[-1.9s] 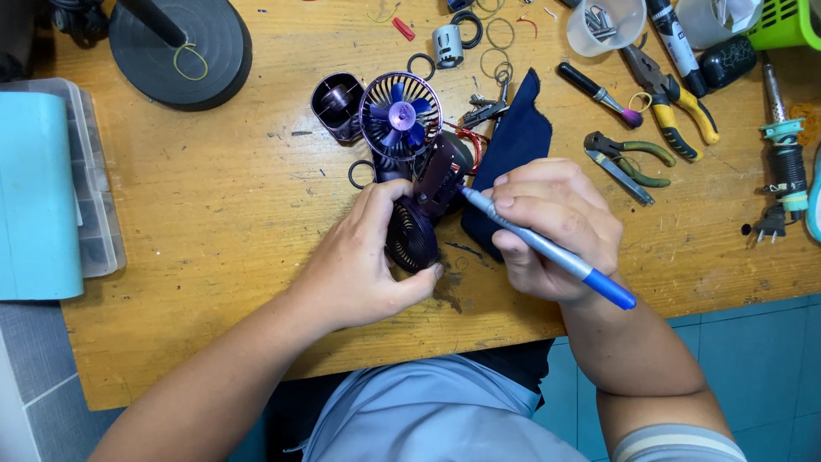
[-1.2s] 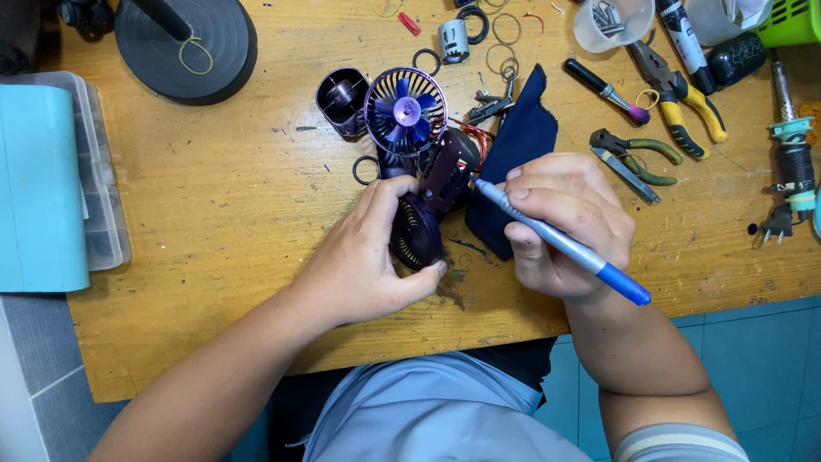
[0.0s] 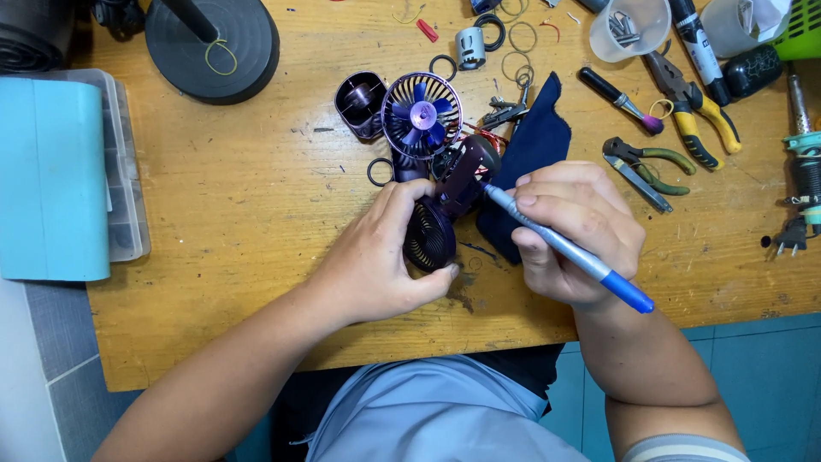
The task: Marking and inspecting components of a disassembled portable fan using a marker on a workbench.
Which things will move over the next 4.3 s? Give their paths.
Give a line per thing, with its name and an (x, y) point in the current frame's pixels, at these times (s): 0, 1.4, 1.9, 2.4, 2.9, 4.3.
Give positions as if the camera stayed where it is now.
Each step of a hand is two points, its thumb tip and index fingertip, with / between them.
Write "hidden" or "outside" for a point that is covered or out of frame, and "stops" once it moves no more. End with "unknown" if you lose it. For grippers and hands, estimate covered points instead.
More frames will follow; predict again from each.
blue and silver marker: (567, 248) (595, 247) (608, 271) (593, 266) (589, 271) (593, 265)
right hand: (514, 229)/(514, 205) (545, 236)/(544, 207) (565, 269)/(554, 233) (540, 253)/(538, 221) (538, 260)/(534, 227) (546, 252)/(543, 220)

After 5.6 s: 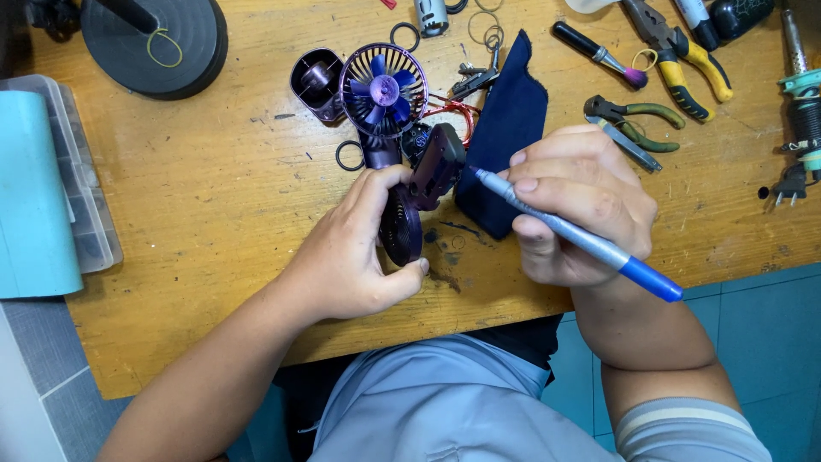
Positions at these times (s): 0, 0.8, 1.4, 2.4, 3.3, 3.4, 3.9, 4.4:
blue and silver marker: (575, 234) (599, 249) (585, 258) (578, 263) (596, 244) (597, 247) (601, 244) (587, 262)
left hand: (421, 266)/(411, 176) (400, 249)/(404, 169) stops
right hand: (522, 223)/(520, 192) (549, 251)/(538, 220) (531, 260)/(526, 225) (523, 264)/(516, 227) (541, 248)/(529, 215) (542, 250)/(530, 219) (545, 249)/(531, 214) (531, 263)/(523, 229)

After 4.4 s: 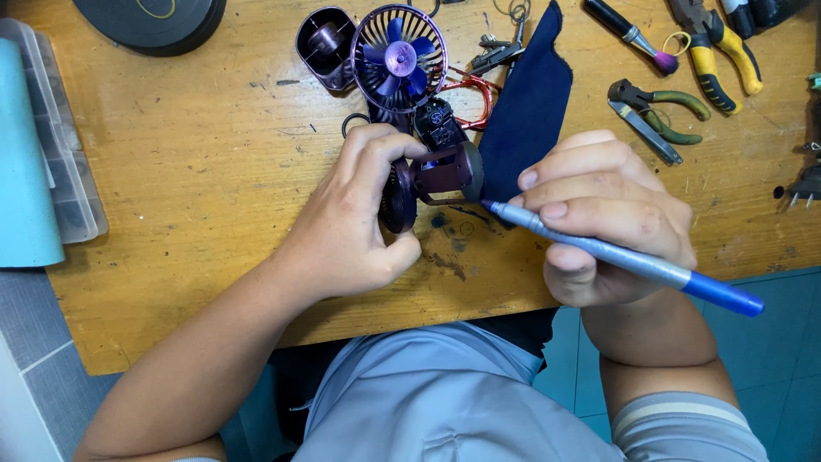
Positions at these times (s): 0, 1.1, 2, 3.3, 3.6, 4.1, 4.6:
blue and silver marker: (622, 257) (632, 246) (630, 257) (551, 180) (551, 187) (560, 180) (587, 230)
dark purple fan housing half with grille: (417, 182) (419, 181) (420, 180) (424, 154) (419, 155) (402, 182) (398, 177)
left hand: (402, 236)/(420, 152) (403, 235)/(423, 152) (408, 239)/(425, 151) (425, 222)/(368, 79) (447, 221)/(404, 177) (423, 196)/(410, 146) (416, 191)/(404, 142)
right hand: (560, 255)/(550, 217) (572, 247)/(558, 209) (572, 261)/(558, 218) (480, 202)/(532, 155) (483, 206)/(535, 168) (493, 218)/(557, 152) (526, 228)/(515, 189)

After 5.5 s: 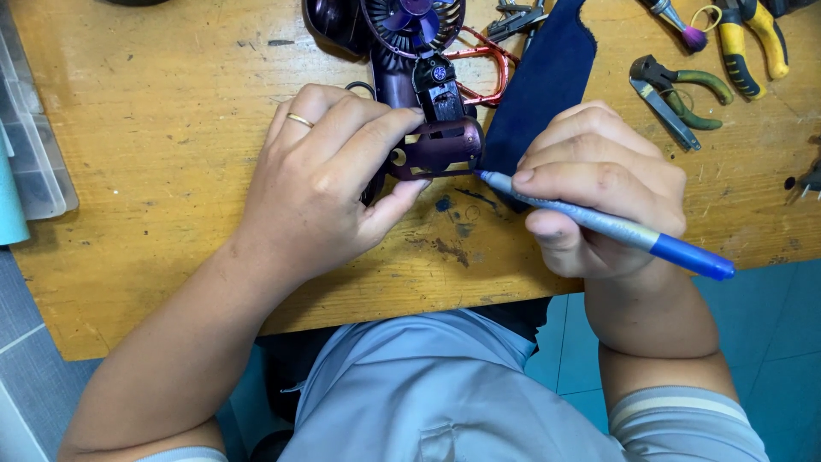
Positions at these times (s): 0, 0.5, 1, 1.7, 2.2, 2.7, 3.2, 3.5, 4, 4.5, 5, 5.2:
blue and silver marker: (604, 223) (605, 218) (600, 217) (600, 213) (607, 214) (620, 213) (624, 212) (635, 216) (627, 230) (636, 232) (647, 234) (645, 235)
dark purple fan housing half with grille: (405, 154) (405, 154) (406, 155) (408, 158) (407, 158) (408, 157) (406, 158) (403, 162) (408, 169) (410, 171) stops
left hand: (418, 171)/(413, 116) (417, 166)/(413, 116) (418, 169)/(413, 118) (418, 172)/(416, 120) (419, 170)/(414, 119) (422, 173)/(415, 121) (420, 171)/(416, 122) (431, 181)/(418, 123) (439, 188)/(425, 133) (440, 195)/(427, 133) (441, 194)/(431, 137) (438, 192)/(432, 136)
right hand: (536, 221)/(520, 185) (535, 218)/(516, 181) (529, 216)/(513, 181) (529, 213)/(513, 178) (532, 212)/(515, 182) (542, 213)/(522, 181) (545, 211)/(525, 180) (575, 222)/(548, 178) (565, 247)/(532, 199) (580, 250)/(547, 202) (590, 252)/(556, 201) (585, 251)/(555, 199)

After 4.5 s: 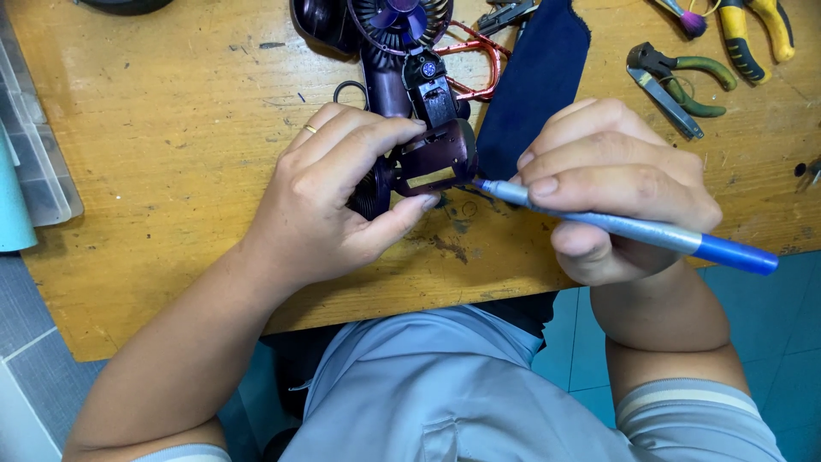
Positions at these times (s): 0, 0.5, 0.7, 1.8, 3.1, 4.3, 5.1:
blue and silver marker: (625, 225) (636, 226) (634, 227) (626, 241) (616, 224) (601, 245) (594, 250)
dark purple fan housing half with grille: (402, 169) (401, 173) (400, 173) (408, 168) (407, 156) stops
left hand: (432, 192)/(416, 131) (433, 191)/(421, 134) (430, 190)/(422, 134) (425, 179)/(424, 135) (416, 178)/(423, 129) (417, 172)/(419, 125) (416, 171)/(421, 125)
right hand: (568, 244)/(536, 196) (578, 246)/(545, 195) (573, 245)/(545, 193) (564, 265)/(530, 211) (555, 235)/(524, 186) (533, 261)/(504, 211) (527, 266)/(510, 208)

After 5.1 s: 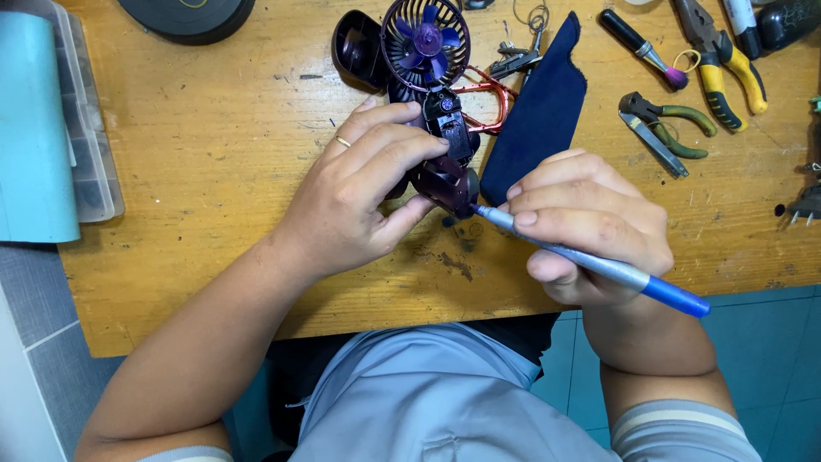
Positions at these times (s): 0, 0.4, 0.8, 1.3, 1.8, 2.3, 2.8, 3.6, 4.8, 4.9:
blue and silver marker: (590, 259) (587, 267) (601, 255) (603, 251) (594, 259) (585, 269) (611, 250) (604, 260) stops
left hand: (432, 190)/(440, 150) (432, 197)/(441, 152) (431, 198)/(442, 153) (432, 197)/(442, 157) (433, 195)/(441, 160) (434, 196)/(443, 161) (433, 196)/(444, 168) (433, 191)/(447, 169) (422, 179)/(442, 164) (422, 174)/(442, 164)
right hand: (532, 271)/(517, 223) (531, 274)/(513, 232) (547, 260)/(530, 218) (548, 254)/(534, 214) (536, 274)/(510, 231) (531, 284)/(506, 242) (558, 264)/(531, 222) (544, 279)/(514, 239) (546, 279)/(515, 238) (553, 274)/(522, 236)

